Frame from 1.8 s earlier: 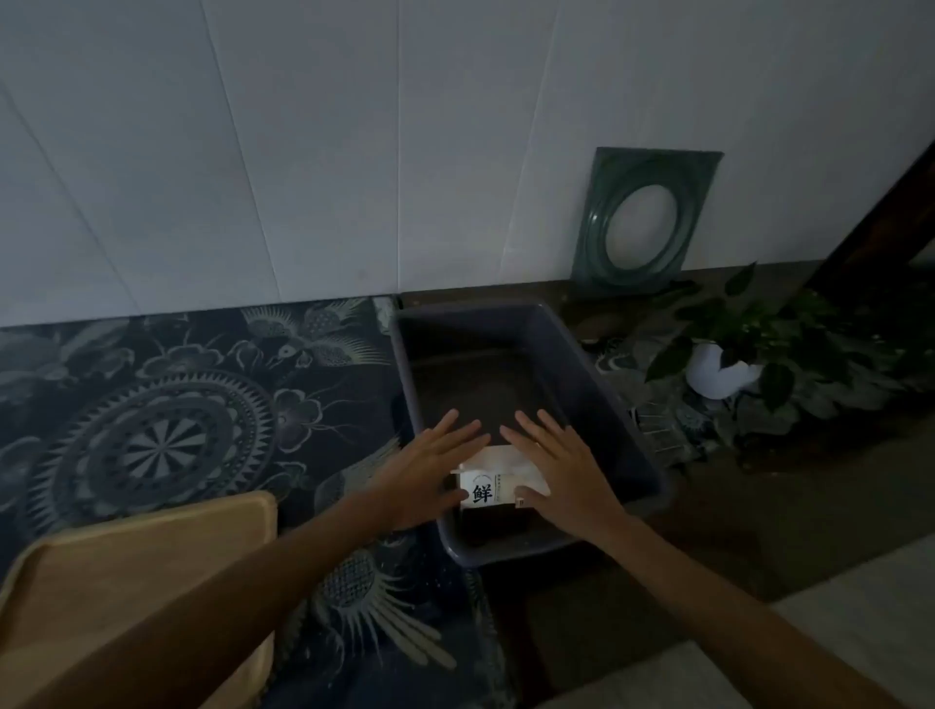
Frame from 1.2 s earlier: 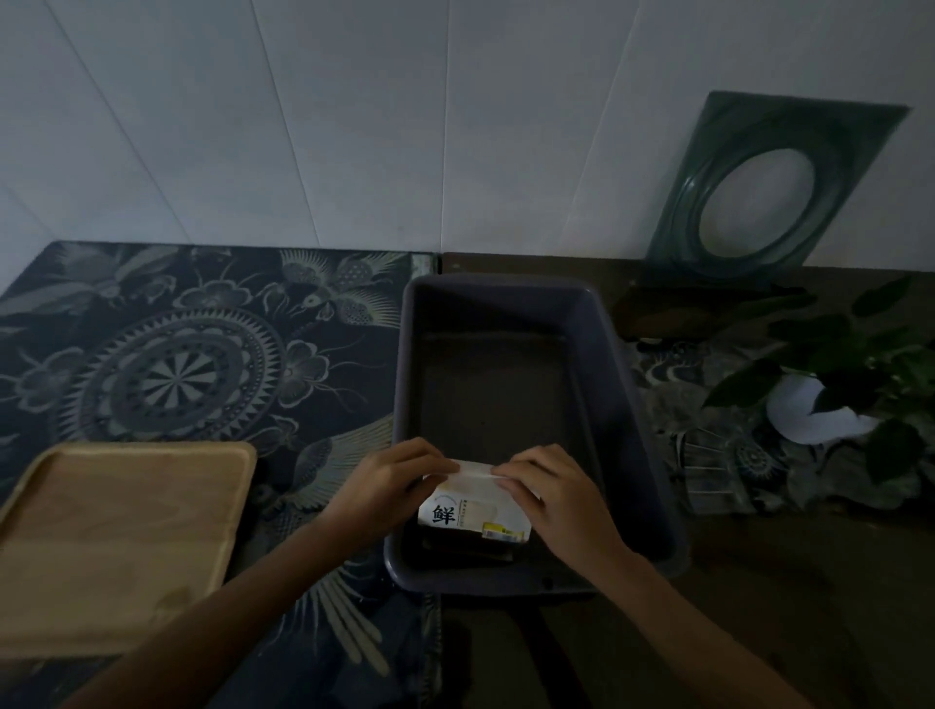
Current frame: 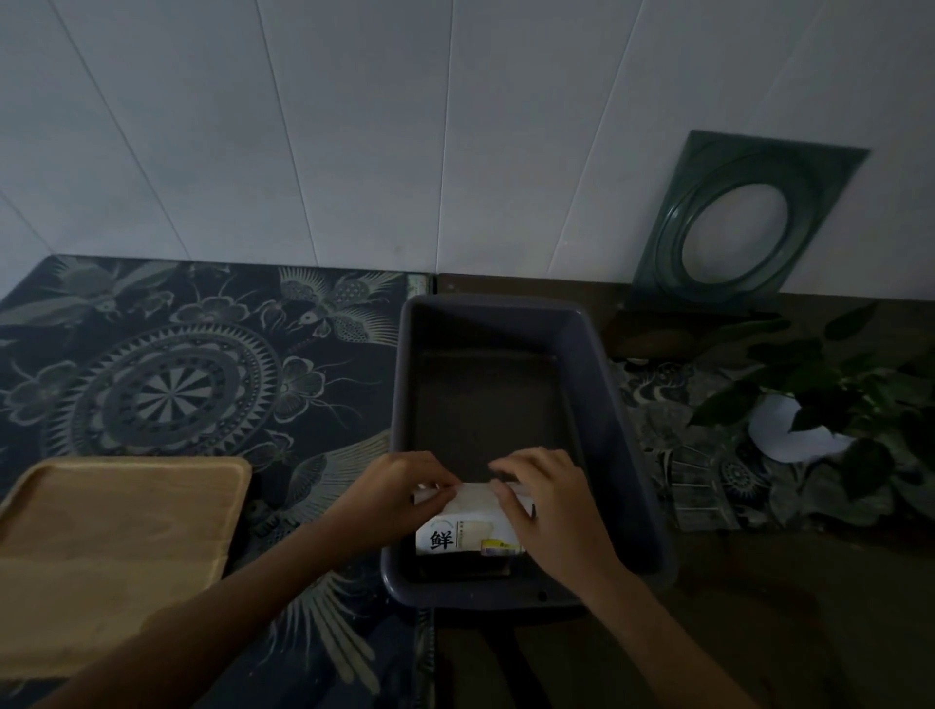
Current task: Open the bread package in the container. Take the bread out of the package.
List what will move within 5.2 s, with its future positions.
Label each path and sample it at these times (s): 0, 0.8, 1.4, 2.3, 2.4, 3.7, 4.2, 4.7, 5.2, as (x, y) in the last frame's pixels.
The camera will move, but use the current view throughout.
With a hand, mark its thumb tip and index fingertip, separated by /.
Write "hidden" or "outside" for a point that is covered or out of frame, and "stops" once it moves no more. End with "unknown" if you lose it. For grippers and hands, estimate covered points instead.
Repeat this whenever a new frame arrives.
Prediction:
white paper bread bag: (467, 526) (464, 497) (476, 503) (460, 490) (458, 489) (457, 496) (455, 489) (485, 517) (476, 522)
left hand: (453, 490)/(460, 487) (460, 425)/(464, 422) (452, 417)/(456, 413) (456, 430)/(461, 430) (456, 428)/(461, 428) (447, 423)/(445, 397) (440, 420)/(435, 393) (441, 422)/(438, 399) (436, 442)/(432, 425)
right hand: (497, 483)/(492, 468) (481, 535)/(474, 529) (517, 605)/(495, 572) (459, 495)/(454, 481) (453, 508)/(452, 483) (438, 496)/(441, 458) (453, 508)/(441, 453) (470, 476)/(453, 418) (479, 476)/(468, 433)

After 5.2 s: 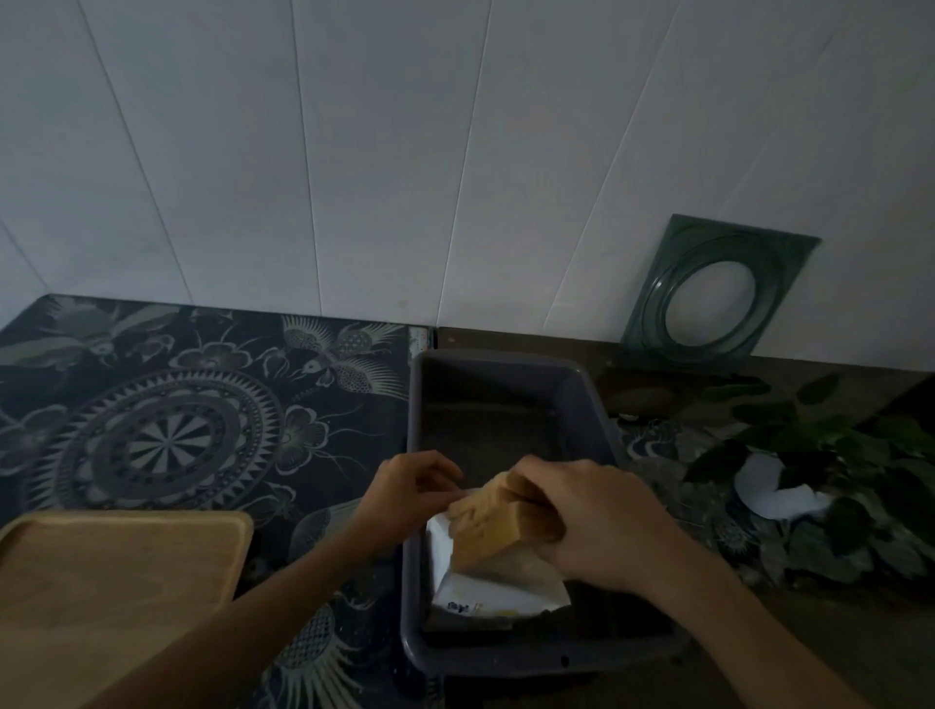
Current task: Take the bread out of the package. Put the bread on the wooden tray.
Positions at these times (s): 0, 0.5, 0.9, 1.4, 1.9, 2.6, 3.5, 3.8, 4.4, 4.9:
white paper bread bag: (494, 582) (488, 570) (494, 558) stops
bread slice: (500, 535) (542, 482) (481, 448) (340, 544) (172, 624) (145, 674) (128, 675) (126, 676) (50, 689) outside
left hand: (464, 500)/(460, 482) (455, 517)/(464, 449) (425, 479)/(423, 405) (288, 558)/(296, 515) (113, 634)/(131, 611) (96, 672)/(110, 656) (76, 680)/(81, 659) (89, 671)/(85, 663) (4, 678)/(20, 677) outside
right hand: (523, 536)/(512, 493) (547, 473)/(545, 418) (491, 445)/(487, 392) (348, 545)/(350, 515) (188, 622)/(200, 612) (158, 657)/(175, 645) (151, 664)/(164, 650) (127, 657)/(167, 638) (64, 645)/(85, 636) outside/(2, 628)

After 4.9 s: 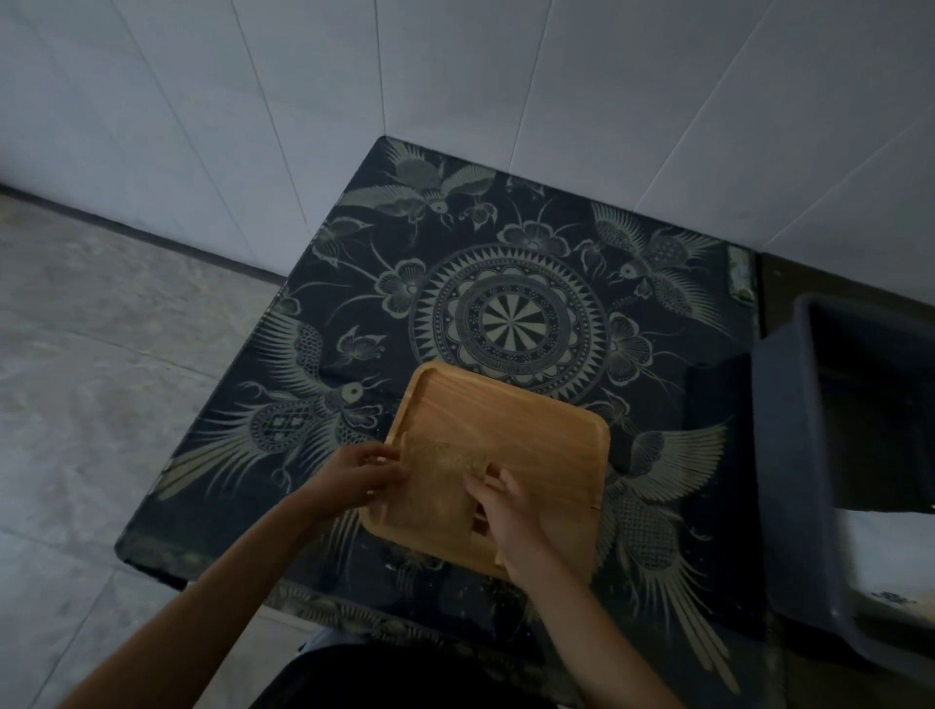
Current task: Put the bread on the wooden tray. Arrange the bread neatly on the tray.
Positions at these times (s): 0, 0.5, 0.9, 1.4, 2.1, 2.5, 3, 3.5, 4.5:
bread slice: (562, 544) (562, 544) (562, 544) (562, 544) (562, 544) (562, 544) (544, 541) (540, 539) (460, 414)
left hand: (407, 472)/(406, 463) (390, 475)/(393, 467) (382, 481)/(391, 467) (373, 511)/(376, 503) (375, 518)/(377, 497) (422, 516)/(424, 473) (526, 527)/(520, 503) (525, 535)/(520, 518) (432, 397)/(431, 384)
right hand: (459, 470)/(465, 466) (459, 474)/(462, 475) (452, 490)/(468, 480) (437, 534)/(459, 499) (436, 540)/(458, 499) (489, 515)/(507, 479) (590, 530)/(605, 516) (583, 543)/(588, 533) (488, 414)/(499, 408)

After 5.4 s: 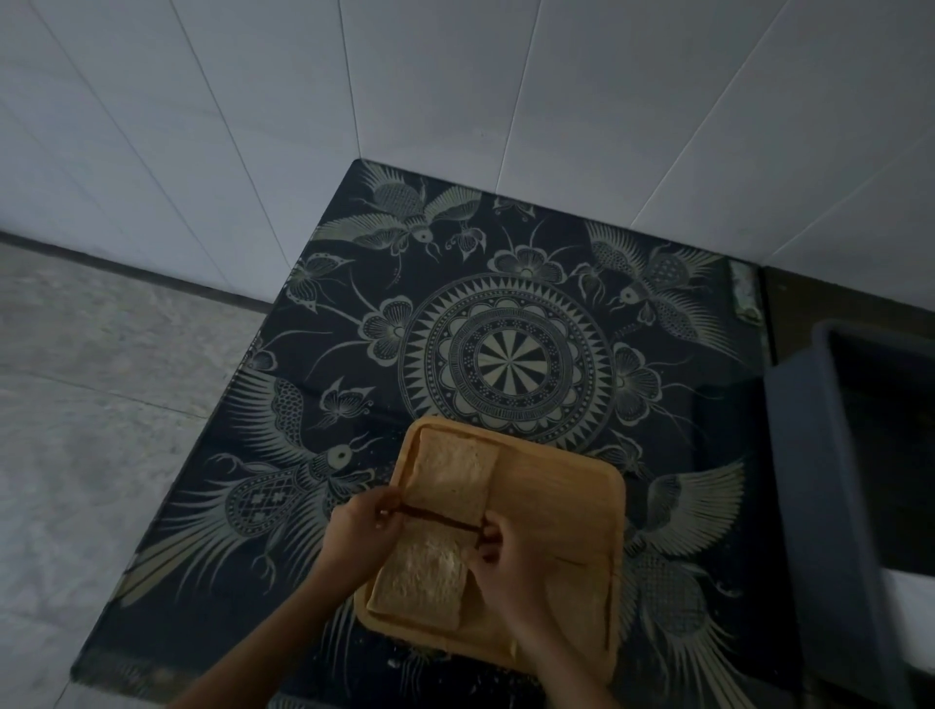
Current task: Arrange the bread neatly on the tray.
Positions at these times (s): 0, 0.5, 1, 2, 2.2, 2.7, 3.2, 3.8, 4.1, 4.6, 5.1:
bread slice: (574, 611) (574, 611) (574, 611) (574, 611) (574, 611) (574, 611) (568, 621) (573, 613) (591, 558) (578, 508) (578, 510)
left hand: (398, 513)/(401, 491) (399, 516)/(406, 494) (408, 518)/(408, 484) (407, 532)/(398, 490) (408, 529)/(402, 492) (510, 574)/(508, 553) (521, 617)/(518, 600) (532, 609)/(530, 598) (553, 550)/(554, 541) (537, 511)/(538, 497) (534, 539)/(533, 512)
right hand: (466, 542)/(481, 511) (469, 540)/(480, 508) (466, 540)/(475, 510) (467, 541)/(480, 510) (473, 547)/(485, 513) (601, 572)/(607, 544) (588, 625)/(599, 591) (589, 616)/(595, 589) (603, 571)/(613, 550) (598, 526)/(608, 503) (614, 567)/(615, 534)

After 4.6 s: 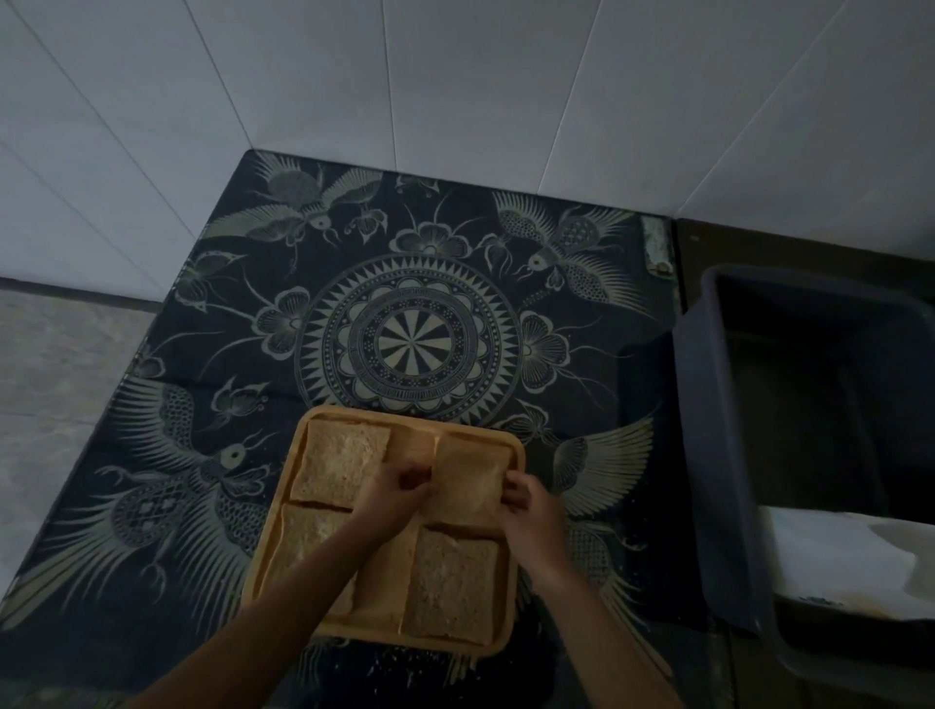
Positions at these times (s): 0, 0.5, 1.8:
left hand: (428, 488)/(432, 474) (421, 516)/(424, 490) (418, 537)/(414, 499)
right hand: (488, 496)/(502, 472) (508, 535)/(512, 502) (499, 544)/(505, 513)

